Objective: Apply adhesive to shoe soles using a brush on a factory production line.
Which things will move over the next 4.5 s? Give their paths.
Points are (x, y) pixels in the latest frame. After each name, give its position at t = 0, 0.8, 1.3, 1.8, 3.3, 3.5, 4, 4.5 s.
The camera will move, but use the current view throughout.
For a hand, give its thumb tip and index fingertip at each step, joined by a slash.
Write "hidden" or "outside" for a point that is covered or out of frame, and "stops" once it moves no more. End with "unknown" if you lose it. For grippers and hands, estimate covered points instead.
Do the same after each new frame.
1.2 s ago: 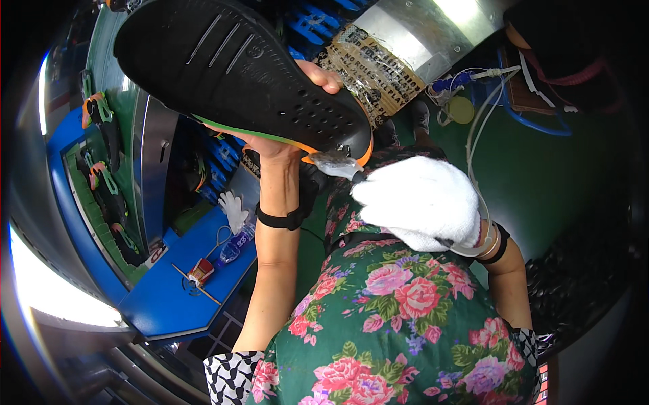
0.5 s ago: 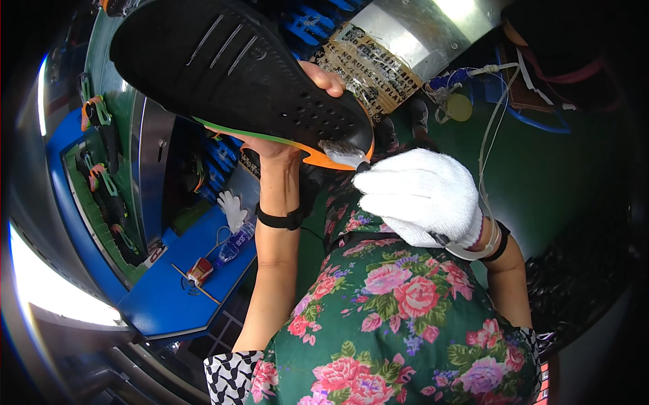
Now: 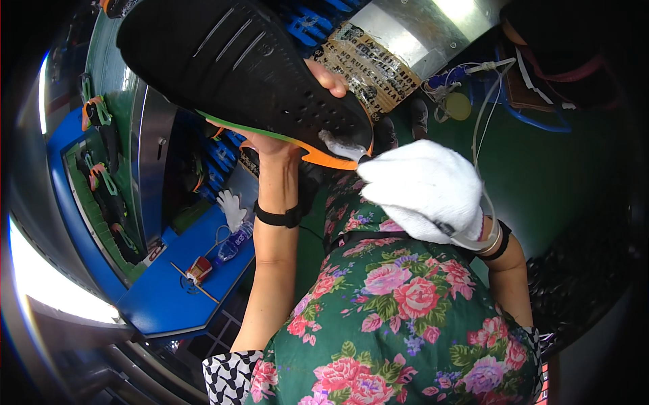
black shoe sole with orange and green trim: (251, 77) (341, 68) (372, 85) (357, 95) (331, 101) (329, 97) (313, 86) (288, 66)
glue brush with feed tube: (363, 159) (358, 162) (355, 191) (398, 99) (320, 74) (307, 66) (303, 102) (308, 99)
left hand: (202, 128)/(314, 82) (235, 64)/(359, 54) (325, 45)/(380, 72) (318, 73)/(385, 89) (294, 108)/(353, 82) (302, 119)/(361, 94) (280, 107)/(347, 75) (249, 91)/(338, 39)
right hand: (385, 195)/(372, 190) (380, 202)/(368, 192) (388, 213)/(366, 211) (408, 118)/(406, 103) (369, 138)/(335, 105) (348, 143)/(311, 99) (348, 150)/(326, 135) (344, 154)/(313, 139)

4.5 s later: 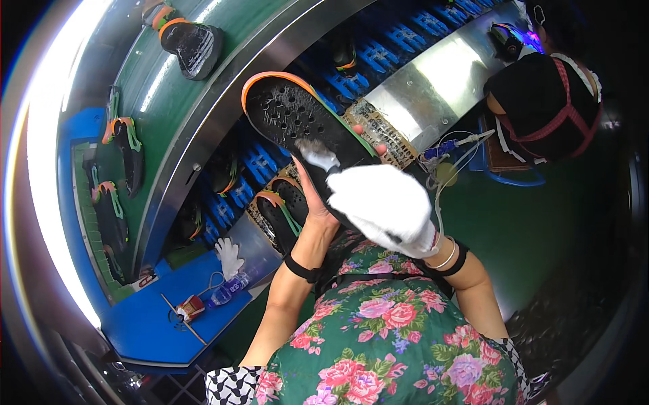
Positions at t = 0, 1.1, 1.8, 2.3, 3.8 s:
black shoe sole with orange and green trim: (314, 142) (300, 147) (333, 141) (363, 149) (346, 158)
glue brush with feed tube: (335, 170) (337, 229) (344, 243) (349, 233) (374, 213)
left hand: (282, 155)/(353, 126) (268, 151)/(322, 113) (281, 143)/(353, 121) (312, 147)/(357, 139) (312, 154)/(356, 151)
right hand: (354, 211)/(337, 198) (362, 248)/(351, 243) (369, 258)/(360, 252) (370, 260)/(359, 254) (382, 227)/(377, 219)

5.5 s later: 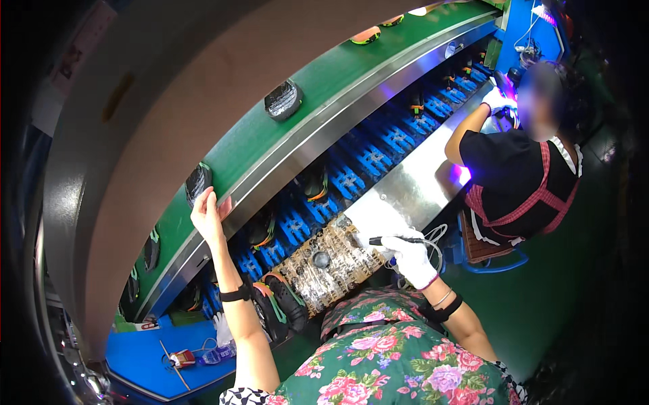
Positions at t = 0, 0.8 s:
glue brush with feed tube: (383, 241) (438, 233)
left hand: (211, 193)/(212, 188) (365, 54)/(355, 52)
right hand: (389, 245)/(387, 243) (444, 240)/(445, 232)

